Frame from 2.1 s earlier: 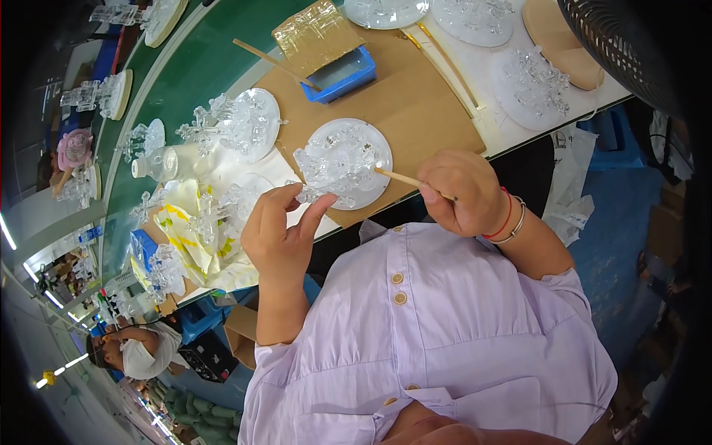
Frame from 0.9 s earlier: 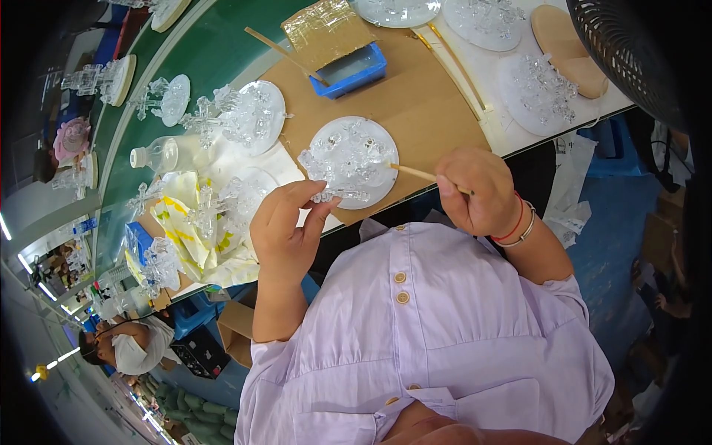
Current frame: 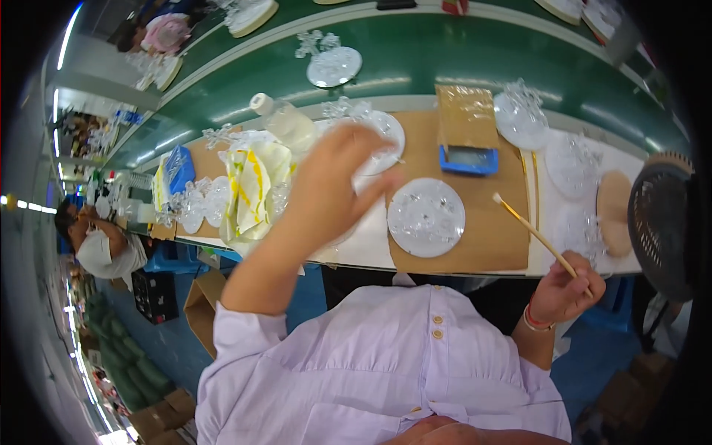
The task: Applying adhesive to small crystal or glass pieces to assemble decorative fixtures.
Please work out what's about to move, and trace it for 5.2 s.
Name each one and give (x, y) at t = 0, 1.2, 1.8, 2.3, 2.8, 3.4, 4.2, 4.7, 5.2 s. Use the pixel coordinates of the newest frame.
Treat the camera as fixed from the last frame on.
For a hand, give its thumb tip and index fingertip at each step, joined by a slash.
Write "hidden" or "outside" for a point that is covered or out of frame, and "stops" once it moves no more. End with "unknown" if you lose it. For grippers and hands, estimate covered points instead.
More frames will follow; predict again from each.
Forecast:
wooden-handled glue brush: (541, 239) (577, 213) (569, 227) (539, 210) (499, 153) (540, 179) (507, 246) (515, 251) (501, 257)
crystal ornament on round white base: (332, 63) (146, 73) (204, 158) (203, 150) stops
left hand: (396, 180)/(389, 148) (111, 94)/(113, 86) (174, 149)/(174, 148) (174, 137)/(172, 128) (405, 253)/(407, 225) (391, 246)/(403, 233) (394, 252)/(401, 238) (428, 251)/(427, 230) (411, 254)/(411, 222)
right hand: (579, 286)/(580, 270) (604, 286)/(607, 260) (587, 311)/(592, 281) (578, 247)/(579, 235) (503, 147)/(511, 147) (572, 190)/(570, 185) (529, 255)/(531, 251) (529, 259)/(535, 255) (511, 260)/(517, 260)

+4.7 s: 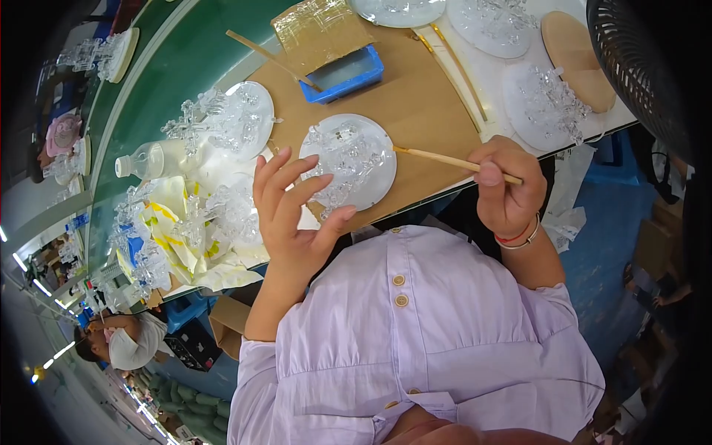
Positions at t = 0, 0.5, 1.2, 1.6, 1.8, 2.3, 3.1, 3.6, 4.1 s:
wooden-handled glue brush: (456, 162) (437, 179) (429, 183) (424, 171) (439, 162) (438, 161) (430, 171) (440, 176) (444, 185)
left hand: (350, 203)/(332, 184) (334, 216)/(310, 184) (352, 223)/(327, 187) (354, 224)/(328, 189) (354, 223)/(327, 188) (359, 218)/(330, 190) (379, 215)/(341, 193) (383, 209)/(343, 191) (385, 208)/(345, 190)
right hand: (480, 166)/(488, 156) (453, 177)/(462, 175) (442, 185)/(449, 186) (437, 163)/(446, 163) (455, 156)/(464, 158) (456, 157)/(461, 160) (449, 168)/(454, 172) (458, 169)/(463, 171) (460, 179)/(467, 179)

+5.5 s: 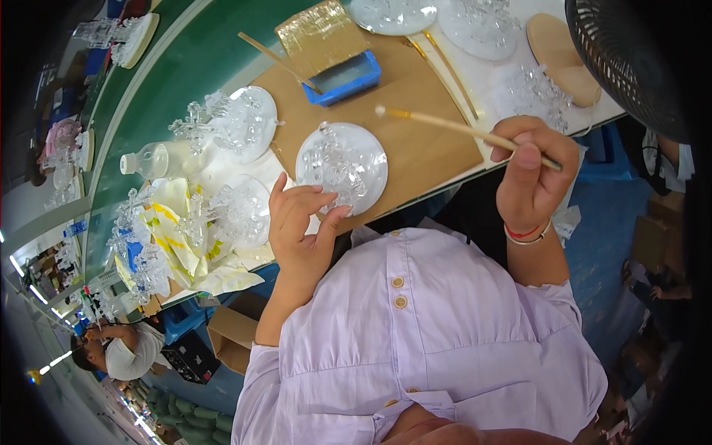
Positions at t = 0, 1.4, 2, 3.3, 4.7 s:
wooden-handled glue brush: (467, 131) (409, 155) (407, 155) (402, 143) (409, 177)
left hand: (345, 207)/(334, 199) (338, 196)/(331, 187) (332, 195)/(326, 188) (338, 194)/(331, 187) (346, 186)/(339, 181)
right hand: (526, 149)/(521, 137) (427, 154)/(429, 148) (422, 148)/(422, 142) (413, 138)/(417, 133) (417, 177)/(424, 174)

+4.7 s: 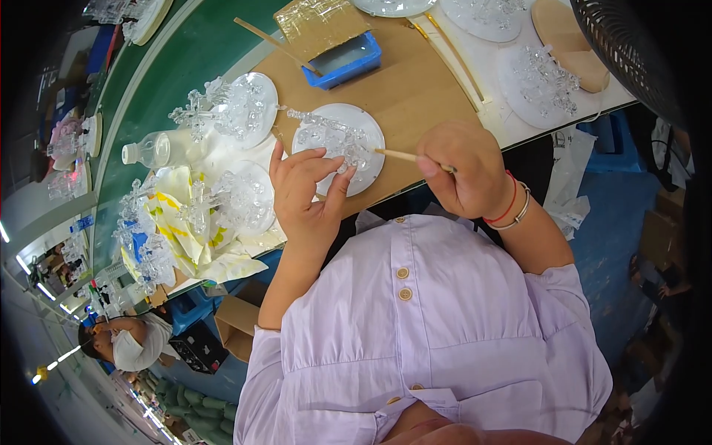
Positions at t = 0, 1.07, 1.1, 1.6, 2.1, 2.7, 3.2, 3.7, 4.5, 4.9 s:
wooden-handled glue brush: (412, 158) (406, 125) (405, 125) (488, 102) (462, 51) (451, 68) (404, 43) (351, 35) (369, 28) (428, 16)
crystal ornament on round white base: (338, 149) (337, 151) (337, 151) (272, 140) (178, 9) outside stops
crystal ornament on round white base: (243, 111) (243, 111) (243, 111) (243, 111) (243, 111) (243, 111) (273, 155) (320, 147) (324, 146) (332, 144)
left hand: (348, 169)/(340, 164) (337, 156)/(309, 130) (335, 151)/(307, 122) (213, 164)/(209, 155) (153, 6)/(147, 4) (201, 108)/(181, 101) (235, 141)/(219, 127) (292, 148)/(264, 126) (287, 156)/(271, 141) (286, 143)/(277, 133)
right hand: (420, 158)/(427, 155) (420, 122)/(425, 118) (419, 121)/(424, 118) (578, 162)/(571, 126) (531, 141)/(535, 101) (515, 134)/(522, 105) (433, 38)/(434, 29) (352, 25)/(361, 18) (366, 8)/(385, 6) outside

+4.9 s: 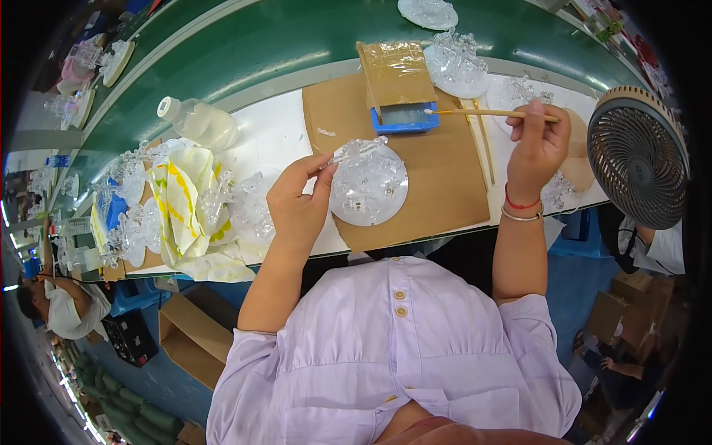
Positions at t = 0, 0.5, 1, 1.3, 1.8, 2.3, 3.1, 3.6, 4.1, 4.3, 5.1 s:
wooden-handled glue brush: (492, 112) (455, 224) (431, 222) (412, 217) (399, 193) (391, 191) (402, 172) (401, 180) (396, 186) (412, 190) (373, 173)
right hand: (531, 101)/(528, 108) (493, 230)/(487, 229) (449, 230)/(458, 228) (423, 237)/(440, 240) (405, 202)/(416, 202) (400, 191)/(406, 190) (408, 167)/(415, 163) (405, 185)/(409, 176) (413, 204)/(421, 201) (425, 197)/(433, 193) (352, 173)/(369, 170)

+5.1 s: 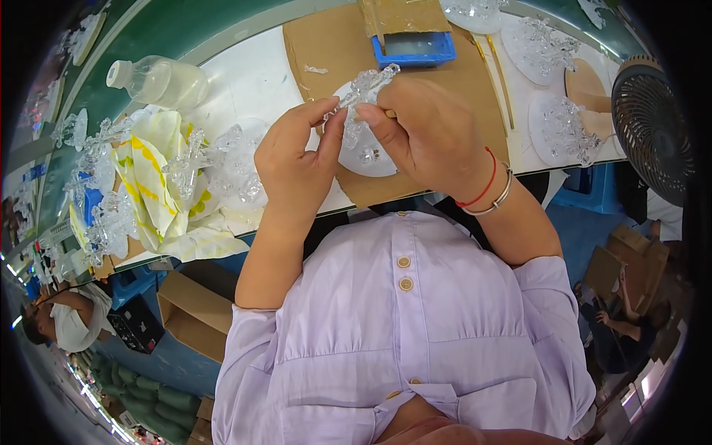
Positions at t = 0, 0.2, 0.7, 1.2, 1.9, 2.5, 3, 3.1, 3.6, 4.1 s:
wooden-handled glue brush: (387, 113) (392, 121) (399, 162) (394, 163) (464, 46) (498, 53) (493, 151) (477, 152) (447, 152) (442, 157)
crystal ornament on round white base: (363, 126) (364, 126) (379, 128) (375, 127) (363, 118) stops
left hand: (342, 113)/(333, 103) (343, 113)/(334, 103) (345, 110)/(337, 100) (351, 109)/(343, 101) (337, 113)/(325, 97) (253, 414)/(230, 432) outside outside outside outside
right hand: (359, 114)/(382, 110) (365, 119)/(387, 117) (414, 184)/(418, 181) (422, 182)/(425, 183) (491, 46)/(496, 43) (549, 50)/(545, 52) (549, 184)/(554, 168) (520, 180)/(529, 161) (468, 169)/(477, 160) (475, 188)/(493, 171)

